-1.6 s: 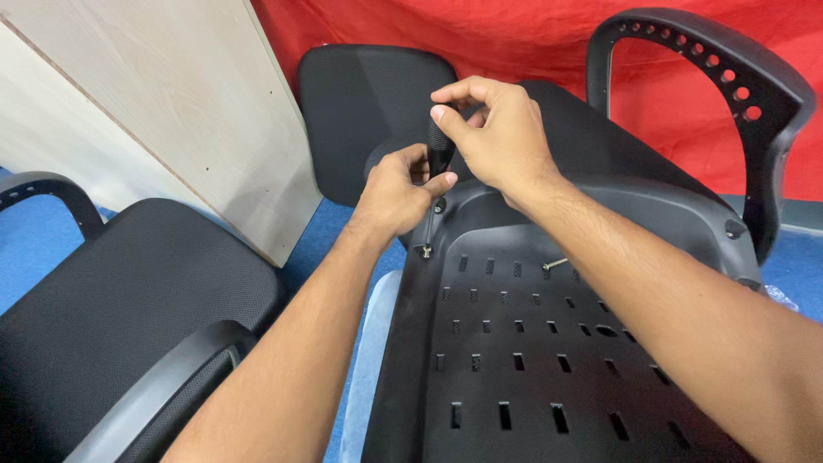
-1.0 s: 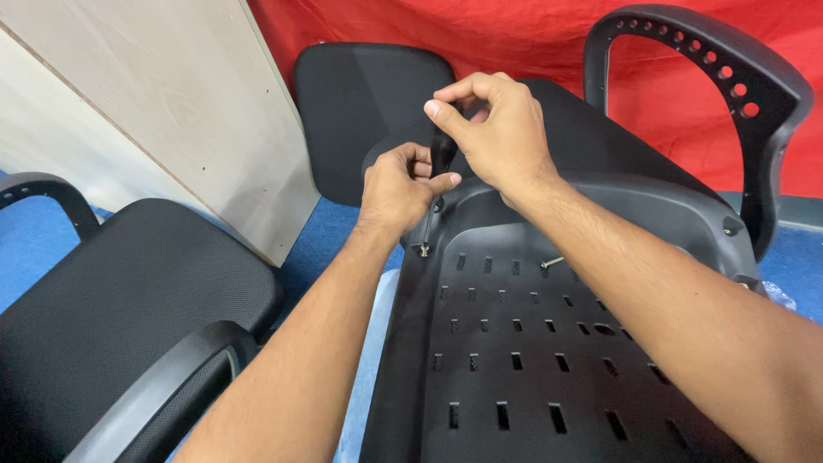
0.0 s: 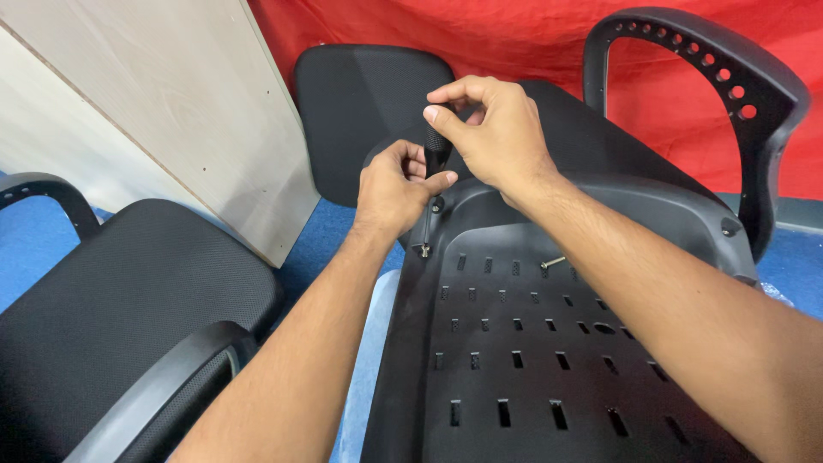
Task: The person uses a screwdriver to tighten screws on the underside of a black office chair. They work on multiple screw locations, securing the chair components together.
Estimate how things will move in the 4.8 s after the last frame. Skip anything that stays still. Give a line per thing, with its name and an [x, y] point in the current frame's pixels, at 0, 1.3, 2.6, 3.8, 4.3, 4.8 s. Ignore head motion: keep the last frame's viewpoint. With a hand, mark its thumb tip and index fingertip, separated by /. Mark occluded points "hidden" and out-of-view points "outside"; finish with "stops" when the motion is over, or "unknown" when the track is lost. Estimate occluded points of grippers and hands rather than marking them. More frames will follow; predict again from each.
left hand: [455, 178]/[427, 170] [447, 171]/[436, 175] [452, 169]/[436, 159] [460, 176]/[430, 165] [457, 166]/[429, 170] [455, 164]/[434, 148]

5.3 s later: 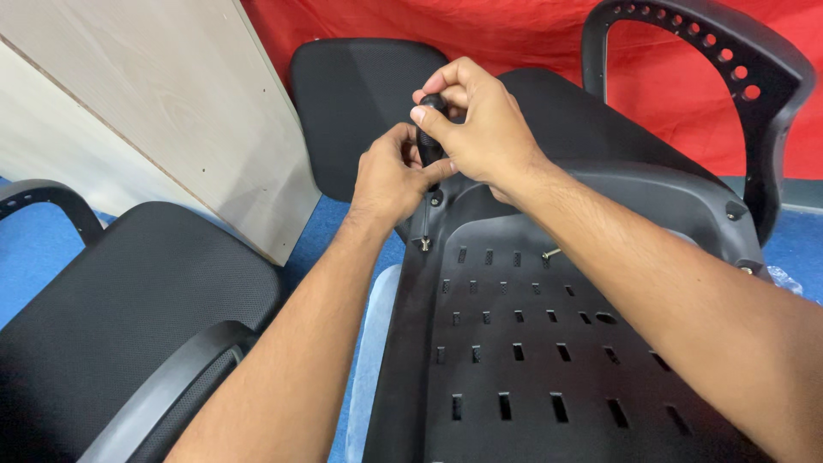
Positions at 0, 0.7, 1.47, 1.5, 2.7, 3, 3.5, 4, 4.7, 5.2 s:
left hand: [457, 169]/[424, 162] [446, 162]/[427, 156] [449, 163]/[422, 179] [447, 161]/[425, 177] [444, 169]/[434, 166] [447, 172]/[423, 167] [449, 169]/[416, 176] [448, 172]/[418, 166] [445, 168]/[434, 165] [455, 173]/[421, 170]
right hand: [416, 113]/[428, 93] [425, 105]/[424, 87] [430, 109]/[430, 90] [433, 110]/[432, 92] [430, 106]/[437, 87] [428, 107]/[427, 90] [424, 107]/[420, 89] [432, 102]/[427, 89] [427, 107]/[420, 89] [418, 111]/[418, 95]

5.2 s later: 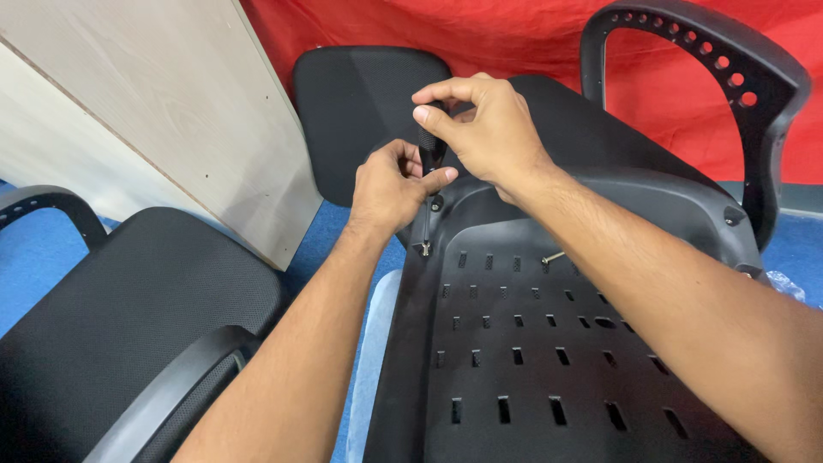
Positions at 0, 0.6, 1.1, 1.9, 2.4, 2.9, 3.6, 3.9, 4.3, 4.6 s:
left hand: [455, 177]/[422, 175] [448, 175]/[428, 178] [454, 174]/[416, 175] [454, 173]/[430, 153] [447, 170]/[441, 171] [453, 173]/[432, 167] [450, 174]/[437, 162] [453, 174]/[433, 168] [447, 174]/[440, 171] [449, 177]/[430, 171]
right hand: [419, 116]/[419, 100] [430, 110]/[429, 91] [417, 115]/[414, 101] [423, 113]/[427, 104] [421, 112]/[416, 97] [426, 111]/[427, 100] [432, 112]/[431, 95] [422, 115]/[425, 102] [435, 111]/[432, 92] [424, 115]/[429, 97]

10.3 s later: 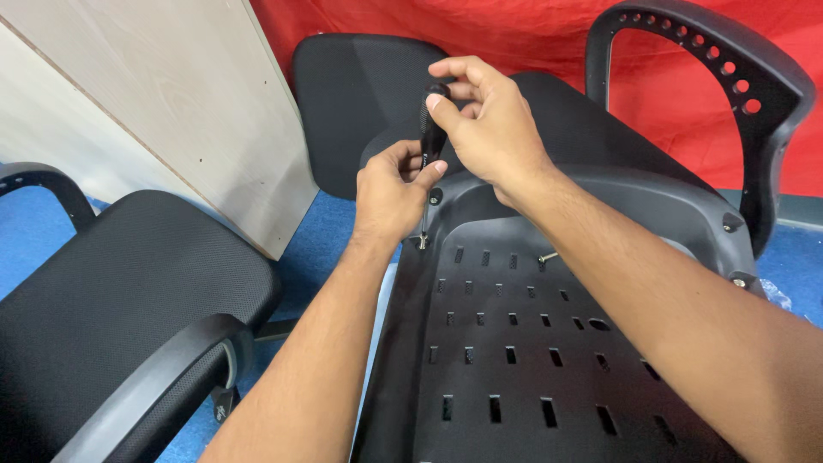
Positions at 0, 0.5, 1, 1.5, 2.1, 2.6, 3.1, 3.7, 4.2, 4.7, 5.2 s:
left hand: [444, 164]/[432, 152] [449, 167]/[433, 168] [448, 167]/[431, 160] [452, 166]/[425, 158] [451, 166]/[429, 162] [444, 164]/[439, 162] [451, 171]/[430, 167] [443, 170]/[433, 168] [447, 173]/[429, 173] [444, 172]/[436, 176] [449, 175]/[437, 170]
right hand: [433, 106]/[433, 74] [420, 105]/[415, 89] [435, 101]/[429, 86] [420, 98]/[415, 87] [424, 96]/[425, 82] [424, 104]/[420, 83] [420, 113]/[424, 85] [426, 107]/[427, 81] [416, 116]/[420, 93] [425, 110]/[426, 86] [419, 111]/[425, 91]

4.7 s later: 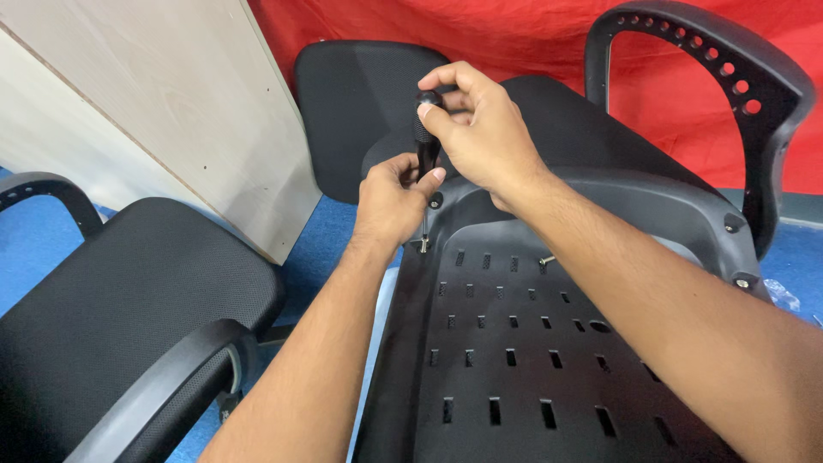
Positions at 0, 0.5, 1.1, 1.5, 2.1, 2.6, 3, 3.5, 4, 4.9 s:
left hand: [442, 174]/[434, 178] [448, 177]/[435, 172] [452, 172]/[431, 168] [445, 170]/[438, 166] [453, 166]/[431, 168] [446, 160]/[438, 151] [447, 159]/[437, 158] [446, 158]/[434, 148] [453, 159]/[437, 157] [454, 164]/[442, 179]
right hand: [423, 113]/[424, 89] [416, 114]/[422, 93] [419, 111]/[419, 93] [424, 105]/[423, 80] [424, 103]/[425, 87] [438, 98]/[439, 82] [429, 105]/[432, 82] [440, 100]/[440, 70] [434, 102]/[436, 82] [437, 107]/[434, 85]

